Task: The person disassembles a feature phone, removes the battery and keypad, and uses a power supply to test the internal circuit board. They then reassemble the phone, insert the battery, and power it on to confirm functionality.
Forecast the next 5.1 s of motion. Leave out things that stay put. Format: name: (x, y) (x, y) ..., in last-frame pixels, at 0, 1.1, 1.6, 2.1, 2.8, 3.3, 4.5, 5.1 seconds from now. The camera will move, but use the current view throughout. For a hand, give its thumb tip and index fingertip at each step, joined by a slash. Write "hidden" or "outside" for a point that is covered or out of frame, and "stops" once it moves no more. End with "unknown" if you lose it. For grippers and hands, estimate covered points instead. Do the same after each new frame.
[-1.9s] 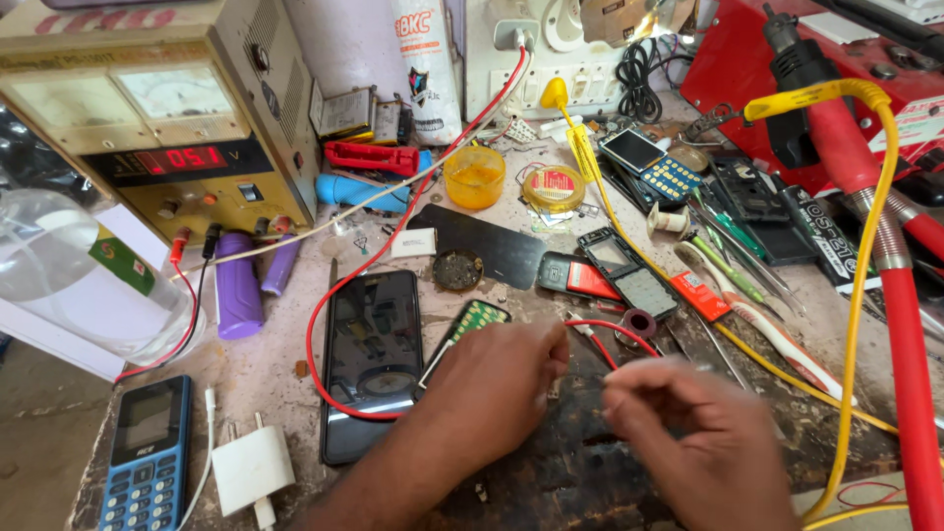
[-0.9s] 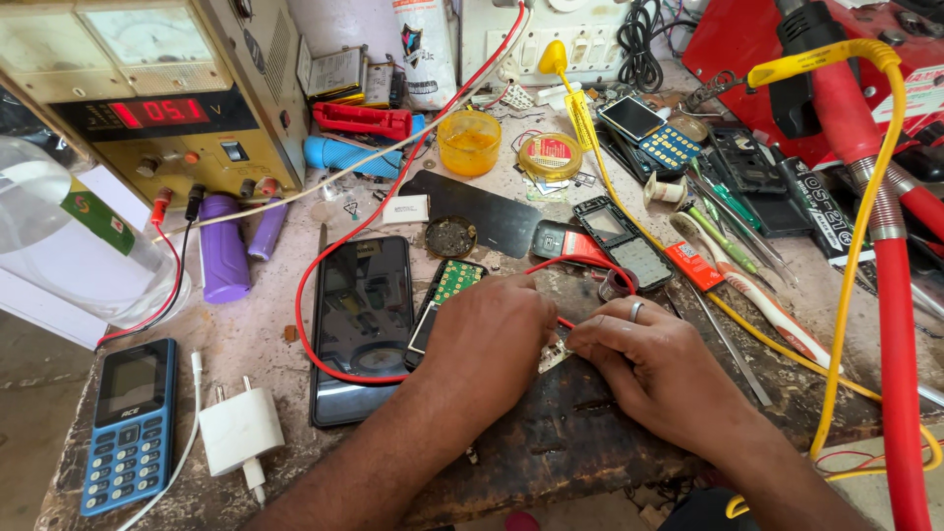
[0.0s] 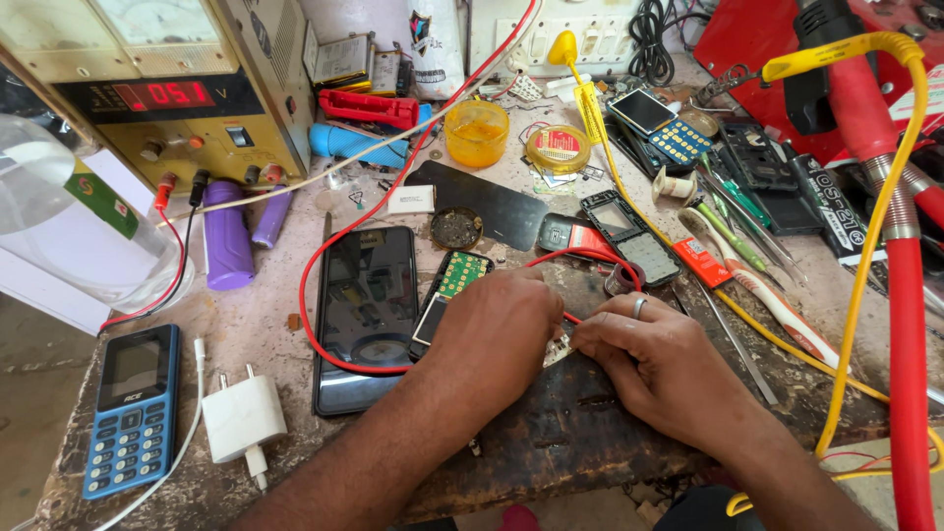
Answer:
left hand: (547, 327)/(543, 328) (555, 340)/(554, 328) (550, 347)/(558, 339) stops

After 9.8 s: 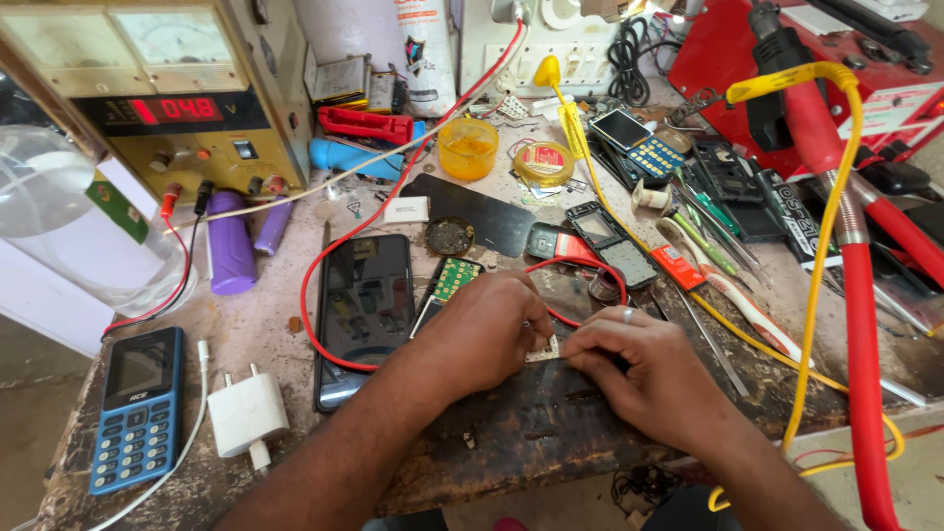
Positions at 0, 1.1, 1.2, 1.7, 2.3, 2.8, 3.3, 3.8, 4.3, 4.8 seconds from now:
white keypad membrane sheet: (543, 350) (538, 354) (539, 353) (530, 357) (538, 347) (545, 348) (543, 345) (555, 330) (580, 301) (579, 292)
opened black feature phone with green circuit board: (445, 295) (445, 295) (445, 295) (445, 295) (445, 295) (445, 295) (445, 295) (445, 295) (455, 284) (462, 276)
left hand: (530, 342)/(542, 338) (531, 343)/(540, 331) (529, 344)/(538, 332) (528, 344)/(539, 332) (526, 323)/(537, 316) (501, 318)/(507, 319) (509, 330)/(511, 328) (537, 321)/(539, 312) (544, 254)/(532, 226) (488, 333)/(433, 250)
right hand: (575, 353)/(570, 346) (567, 352)/(561, 346) (565, 354)/(559, 347) (551, 362)/(543, 353) (586, 347)/(587, 323) (591, 347)/(590, 331) (549, 365)/(563, 323) (573, 337)/(586, 313) (609, 292)/(602, 275) (611, 285)/(605, 266)

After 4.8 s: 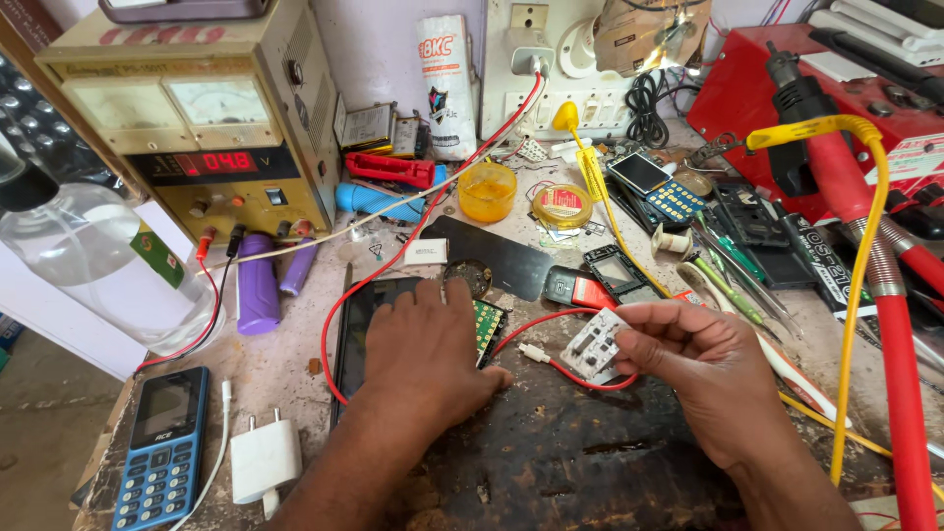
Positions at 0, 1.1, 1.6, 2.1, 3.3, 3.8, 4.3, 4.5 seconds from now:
white keypad membrane sheet: (596, 345) (611, 319) (606, 340) (606, 334) (598, 335) stops
opened black feature phone with green circuit board: (481, 329) (564, 268) (600, 293) (599, 291) stops
left hand: (505, 384)/(454, 300) (554, 293)/(581, 278) (587, 347)/(606, 299) (599, 352)/(611, 292) (590, 339)/(607, 294) (587, 338)/(605, 300) stops
right hand: (628, 340)/(622, 320) (642, 314)/(633, 301) (628, 319)/(655, 275) (629, 327)/(667, 265) (620, 323)/(672, 248) (618, 322)/(670, 247) stops

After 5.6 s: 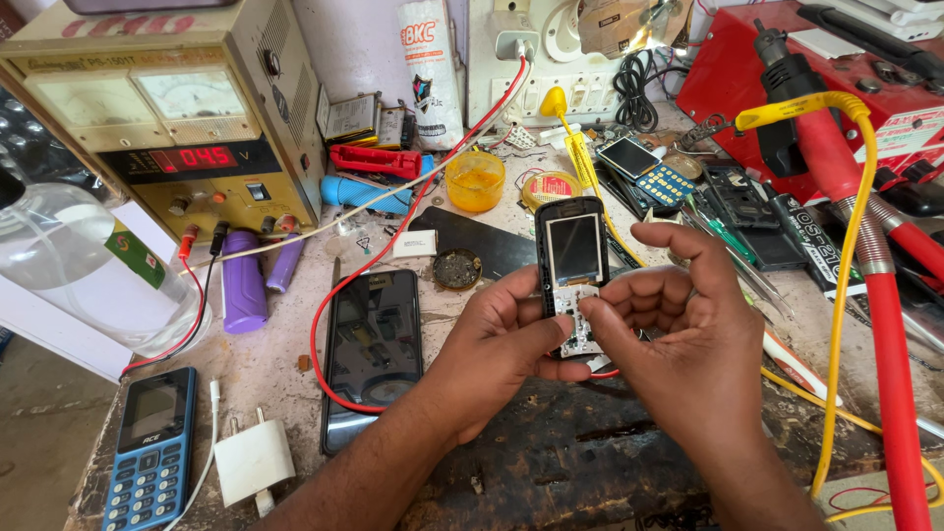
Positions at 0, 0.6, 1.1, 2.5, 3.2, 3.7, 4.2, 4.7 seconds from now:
opened black feature phone with green circuit board: (575, 277) (572, 272) (571, 272) (563, 272) (577, 281) (565, 274) (559, 267) (567, 269)
left hand: (570, 320)/(587, 287) (566, 316)/(582, 281) (568, 314)/(584, 278) (559, 297)/(577, 273) (567, 312)/(586, 288) (560, 301)/(574, 286) (555, 295)/(568, 283) (564, 299)/(579, 282)
right hand: (590, 306)/(641, 232) (615, 307)/(628, 263) (602, 324)/(621, 283) (590, 332)/(591, 293) (583, 304)/(607, 279) (598, 290)/(594, 279) (582, 333)/(578, 284) (591, 307)/(589, 280)

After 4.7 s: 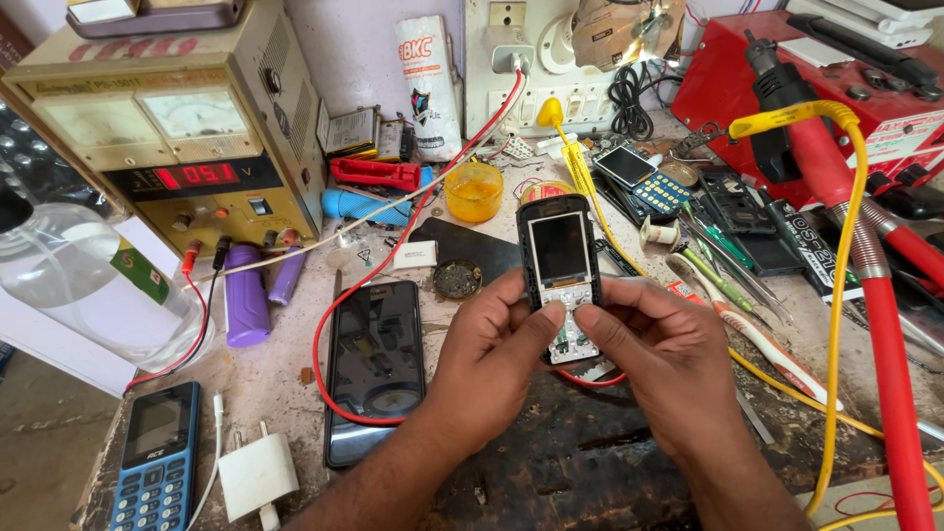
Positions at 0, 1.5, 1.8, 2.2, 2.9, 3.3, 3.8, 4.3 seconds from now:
opened black feature phone with green circuit board: (563, 279) (570, 278) (574, 277) (569, 278) (573, 282) (574, 284) (562, 292) (552, 297)
left hand: (560, 309)/(575, 292) (571, 318)/(587, 278) (580, 333)/(585, 267) (573, 331)/(577, 275) (578, 343)/(570, 264) (595, 358)/(573, 277) (585, 355)/(580, 302) (578, 348)/(568, 300)
right hand: (588, 316)/(585, 289) (611, 319)/(603, 294) (614, 317)/(609, 290) (613, 305)/(591, 288) (600, 295)/(581, 299) (597, 300)/(580, 305) (583, 325)/(571, 323) (668, 242)/(675, 264)

